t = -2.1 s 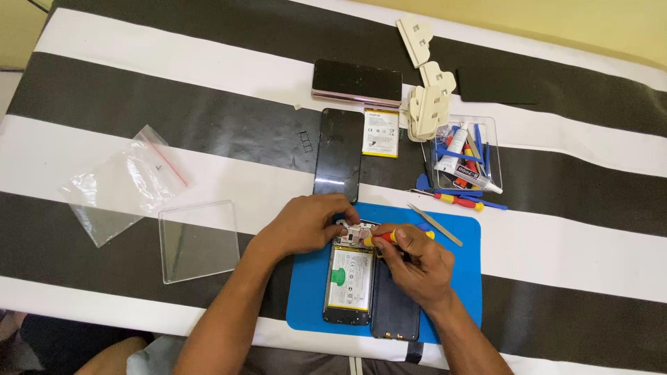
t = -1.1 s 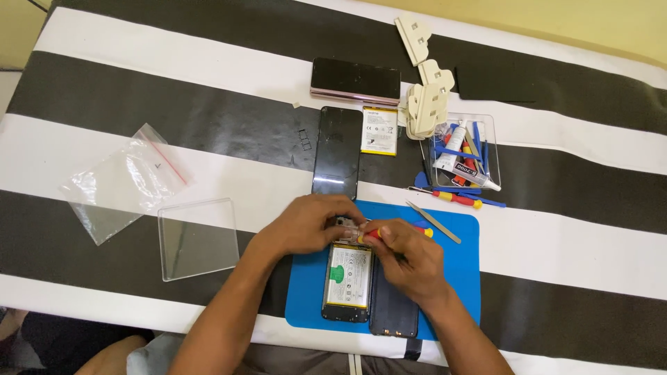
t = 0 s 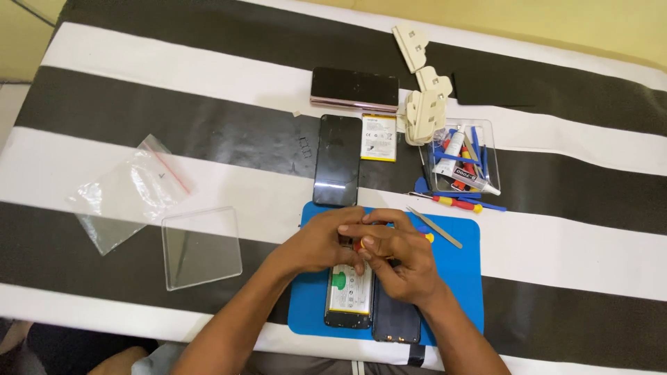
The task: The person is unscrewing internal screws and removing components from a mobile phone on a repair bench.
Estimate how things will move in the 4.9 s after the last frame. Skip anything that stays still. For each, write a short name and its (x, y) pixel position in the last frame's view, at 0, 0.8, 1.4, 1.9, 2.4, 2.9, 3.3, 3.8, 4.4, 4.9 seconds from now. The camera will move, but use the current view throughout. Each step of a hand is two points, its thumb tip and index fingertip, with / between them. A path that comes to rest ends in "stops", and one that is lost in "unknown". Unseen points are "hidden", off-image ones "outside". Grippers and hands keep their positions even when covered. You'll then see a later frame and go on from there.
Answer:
left hand: (366, 271)/(366, 241) (363, 244)/(376, 221) (354, 246)/(356, 250) (365, 264)/(345, 242) (361, 257)/(356, 249) (354, 243)/(357, 253) (363, 244)/(379, 236) (360, 252)/(371, 243) (367, 265)/(369, 242) (363, 251)/(370, 248)
right hand: (359, 249)/(359, 245) (366, 239)/(365, 239) (369, 252)/(367, 248) (369, 255)/(368, 256) (374, 250)/(372, 252) (372, 253)/(369, 246) (368, 249)/(367, 250) (366, 251)/(365, 254) (365, 252)/(365, 247) (369, 251)/(368, 249)

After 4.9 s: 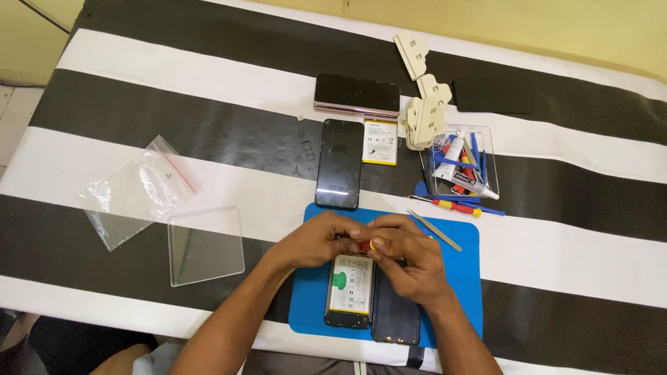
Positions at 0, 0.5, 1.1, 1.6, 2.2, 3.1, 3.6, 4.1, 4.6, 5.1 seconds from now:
red and yellow screwdriver: (366, 246) (363, 249) (380, 239) (394, 245) (394, 244) (394, 246) (397, 246) (427, 232) (425, 226) (408, 223)
left hand: (363, 251)/(370, 248) (362, 252)/(370, 243) (374, 256)/(376, 232) (374, 245)/(377, 240) (372, 248)/(375, 243) (372, 247)/(375, 244) (370, 247)/(379, 241) (352, 225)/(359, 231) (349, 214)/(349, 215) (343, 210)/(347, 208)
right hand: (369, 249)/(368, 246) (366, 249)/(366, 251) (384, 240)/(391, 237) (405, 238)/(410, 235) (404, 236)/(409, 236) (405, 238)/(411, 240) (407, 242)/(419, 243) (459, 230)/(475, 245) (456, 222)/(467, 227) (436, 219)/(445, 220)

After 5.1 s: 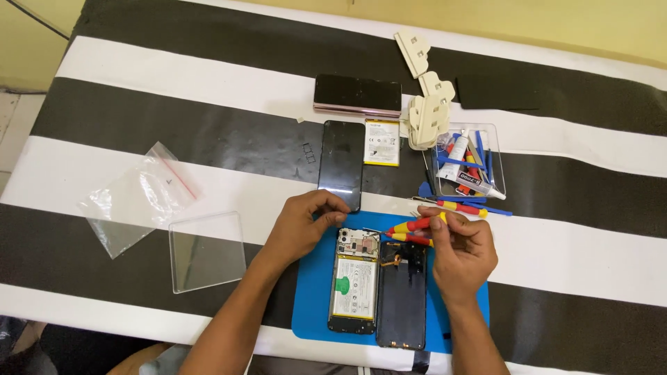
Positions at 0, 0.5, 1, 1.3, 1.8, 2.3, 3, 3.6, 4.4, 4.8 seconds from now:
red and yellow screwdriver: (411, 226) (408, 226) (436, 218) (399, 236) (384, 241) (384, 241) (384, 242) (365, 259) (369, 246) (378, 240)
left hand: (343, 213)/(348, 211) (326, 201)/(329, 191) (319, 235)/(329, 217) (323, 271)/(339, 246) (323, 272)/(341, 250) (323, 273)/(342, 250) (323, 271)/(342, 250) (350, 270)/(365, 249) (374, 260)/(374, 241) (345, 230)/(350, 220)
right hand: (439, 221)/(448, 223) (433, 223)/(446, 220) (463, 216)/(479, 220) (417, 240)/(432, 240) (399, 242)/(411, 240) (399, 243)/(411, 239) (396, 245)/(410, 241) (364, 272)/(368, 263) (372, 255)/(379, 243) (389, 243)/(400, 231)

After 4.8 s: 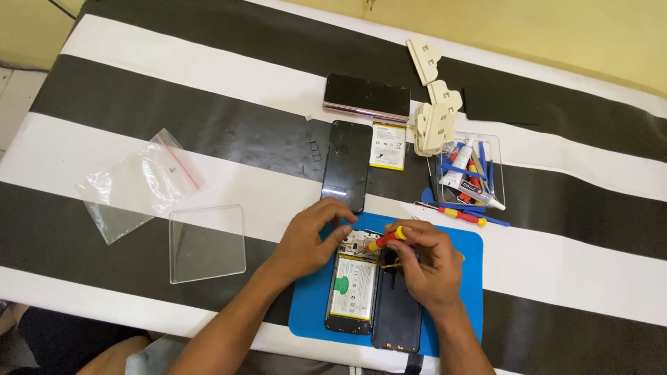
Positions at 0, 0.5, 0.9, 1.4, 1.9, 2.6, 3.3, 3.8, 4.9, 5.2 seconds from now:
red and yellow screwdriver: (382, 242) (385, 243) (385, 242) (383, 242) (384, 243) (383, 243) (435, 259) (448, 260) (434, 270) (448, 269)
left hand: (349, 229)/(354, 220) (351, 232)/(356, 227) (351, 232)/(357, 227) (349, 231)/(356, 227) (348, 236)/(355, 227) (349, 236)/(355, 227) (360, 256)/(362, 249) (347, 267)/(357, 252) (337, 222)/(337, 214) (322, 211)/(327, 204)
right hand: (393, 245)/(406, 234) (396, 243)/(407, 232) (395, 242)/(409, 234) (398, 242)/(411, 232) (398, 244)/(410, 234) (398, 245)/(410, 234) (453, 258)/(464, 239) (461, 260)/(472, 243) (429, 249)/(430, 227) (396, 196)/(376, 183)

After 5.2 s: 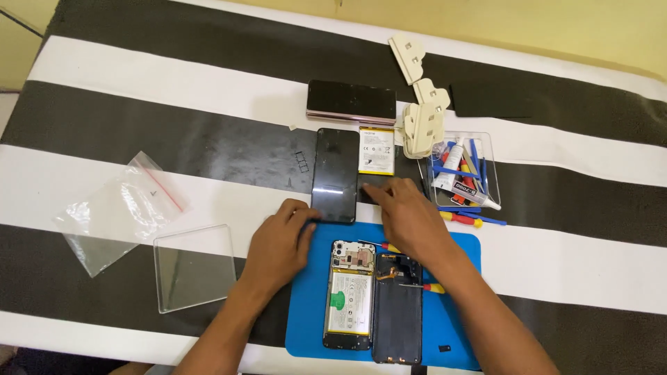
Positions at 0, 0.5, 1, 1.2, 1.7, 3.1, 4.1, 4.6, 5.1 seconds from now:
opened phone with exposed battery: (349, 296) (349, 296) (350, 295) (353, 304) (359, 322) stops
dark blue phone back cover: (398, 308) (398, 308) (395, 309) (399, 311) (405, 325) stops
thin silver metal bracket: hidden hidden hidden hidden hidden (357, 294) (354, 294) (352, 278) (373, 258)
left hand: (312, 226)/(317, 217) (326, 288)/(333, 250) (323, 316)/(331, 277) (323, 325)/(332, 289) (319, 337)/(336, 310) (328, 302)/(351, 281) (329, 302)/(349, 283) (320, 298)/(341, 283) (324, 295)/(341, 274)
right hand: (388, 204)/(366, 192) (389, 263)/(386, 252) (374, 298)/(374, 266) (377, 308)/(377, 275) (379, 326)/(380, 288) (369, 302)/(366, 285) (368, 298)/(373, 294) (370, 301)/(363, 284) (388, 272)/(385, 262)

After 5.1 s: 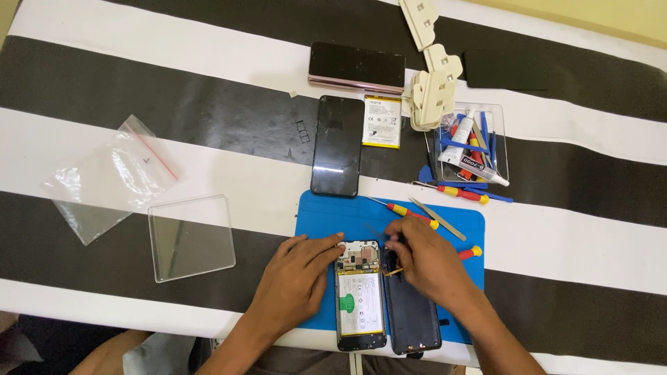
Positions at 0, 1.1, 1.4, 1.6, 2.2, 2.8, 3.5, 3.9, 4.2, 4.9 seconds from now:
opened phone with exposed battery: (360, 296) (353, 297) (352, 299) (360, 300) (387, 282) (344, 296) (351, 299) stops
dark blue phone back cover: (411, 299) (411, 299) (411, 299) (411, 299) (411, 299) (411, 299) (417, 295) (421, 301) (432, 293) (430, 305)
left hand: (324, 267)/(342, 247) (323, 266)/(338, 241) (312, 267)/(335, 245) (328, 271)/(347, 249) (364, 264)/(366, 229) (332, 259)/(342, 231) (359, 260)/(373, 242) (364, 261)/(374, 238) (365, 262)/(373, 240) (361, 249)/(370, 227)
right hand: (390, 246)/(387, 237) (334, 347)/(375, 294) (351, 356)/(361, 315) (361, 362)/(369, 313) (401, 321)/(408, 300) (334, 352)/(348, 308) (431, 289)/(433, 285) (418, 305)/(425, 288) (421, 313)/(424, 282) (440, 304)/(446, 279)

